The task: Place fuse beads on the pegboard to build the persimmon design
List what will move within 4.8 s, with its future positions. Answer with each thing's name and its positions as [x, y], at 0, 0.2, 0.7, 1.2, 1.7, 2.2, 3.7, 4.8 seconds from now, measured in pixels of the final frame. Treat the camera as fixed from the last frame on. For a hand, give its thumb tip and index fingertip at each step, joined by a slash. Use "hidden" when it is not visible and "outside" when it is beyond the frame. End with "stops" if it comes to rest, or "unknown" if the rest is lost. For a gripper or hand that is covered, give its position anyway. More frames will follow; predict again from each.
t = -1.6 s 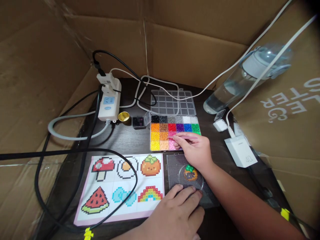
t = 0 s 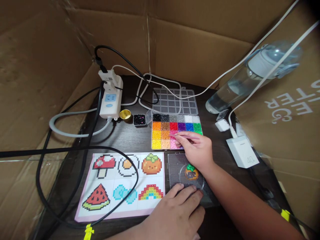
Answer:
pink tweezers: [185, 137] [185, 137] [193, 138] [232, 174] [228, 193] [226, 192] [234, 189] [185, 138]
left hand: [202, 237]/[201, 210] [202, 236]/[201, 210] [203, 237]/[201, 212] [202, 237]/[203, 211] [201, 233]/[206, 211] [202, 233]/[207, 210] [201, 234]/[206, 212] [202, 235]/[200, 209]
right hand: [175, 135]/[176, 135] [175, 135]/[175, 134] [182, 135]/[181, 135] [221, 166]/[219, 167] [218, 188]/[217, 184] [214, 187]/[213, 183] [222, 182]/[221, 177] [176, 136]/[176, 136]

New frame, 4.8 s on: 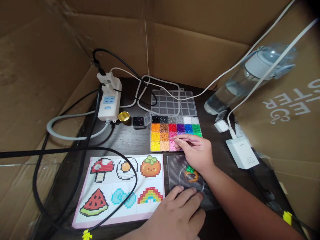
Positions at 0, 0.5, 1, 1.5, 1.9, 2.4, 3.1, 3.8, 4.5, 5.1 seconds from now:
pink tweezers: [184, 139] [184, 140] [187, 140] [228, 181] [224, 191] [224, 191] [228, 192] [219, 191] [216, 190] [231, 182]
left hand: [203, 239]/[201, 212] [203, 239]/[201, 211] outside/[202, 213] [204, 235]/[205, 213] [203, 237]/[208, 213] outside/[206, 215] outside/[205, 215] [203, 239]/[207, 212] outside/[207, 211] [203, 238]/[205, 214]
right hand: [175, 138]/[175, 137] [175, 139]/[175, 138] [178, 138]/[178, 138] [217, 175]/[214, 171] [212, 184]/[210, 180] [213, 187]/[211, 182] [216, 187]/[215, 183] [208, 187]/[205, 183] [205, 187]/[202, 182] [224, 178]/[223, 173]

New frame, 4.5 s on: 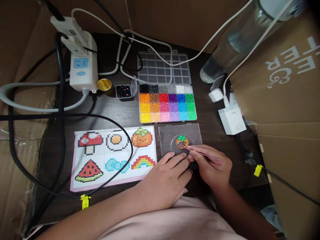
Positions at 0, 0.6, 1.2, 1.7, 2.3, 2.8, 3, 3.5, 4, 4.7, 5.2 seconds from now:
pink tweezers: [201, 153] [216, 144] [225, 113] [172, 106] [170, 107] [168, 107] [168, 107] [167, 108] [167, 108] [168, 106] [170, 106]
left hand: [187, 190]/[192, 170] [187, 189]/[190, 173] [187, 193]/[189, 174] [187, 173]/[186, 171] [188, 177]/[188, 172] [189, 181]/[188, 172] [189, 181]/[188, 172] [190, 184]/[188, 171] [190, 185]/[188, 171] [189, 188]/[188, 171] [189, 188]/[189, 171]
right hand: [192, 152]/[189, 148] [210, 141]/[209, 138] [215, 115]/[215, 109] [161, 106]/[158, 106] [161, 107]/[158, 108] [160, 107]/[157, 107] [159, 107]/[158, 106] [159, 107]/[156, 107] [159, 107]/[157, 107] stops

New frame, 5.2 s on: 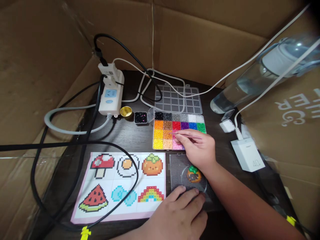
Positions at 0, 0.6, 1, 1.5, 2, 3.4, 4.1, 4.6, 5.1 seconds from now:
pink tweezers: [186, 136] [187, 136] [218, 147] [220, 190] [219, 190] [191, 135] [184, 135] stops
right hand: [177, 135]/[175, 134] [177, 134]/[176, 134] [204, 143]/[202, 142] [212, 186]/[210, 184] [209, 185]/[206, 184] [180, 134]/[178, 133] [174, 135]/[173, 133] stops

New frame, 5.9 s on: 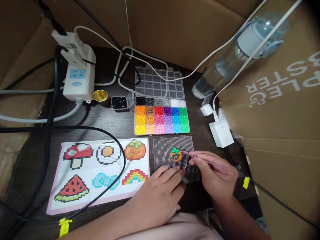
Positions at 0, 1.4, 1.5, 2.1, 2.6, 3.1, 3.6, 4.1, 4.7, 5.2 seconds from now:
pink tweezers: [204, 161] [199, 164] [206, 158] [166, 121] [165, 121] [164, 121] [164, 121] [201, 134] [199, 169] [196, 168]
right hand: [195, 158]/[193, 157] [192, 161]/[190, 162] [195, 154]/[194, 154] [156, 120]/[155, 119] [153, 118]/[156, 119] [152, 118]/[155, 119] [153, 119]/[154, 119] [190, 131]/[187, 129] [193, 166]/[190, 165] [189, 166]/[187, 165]

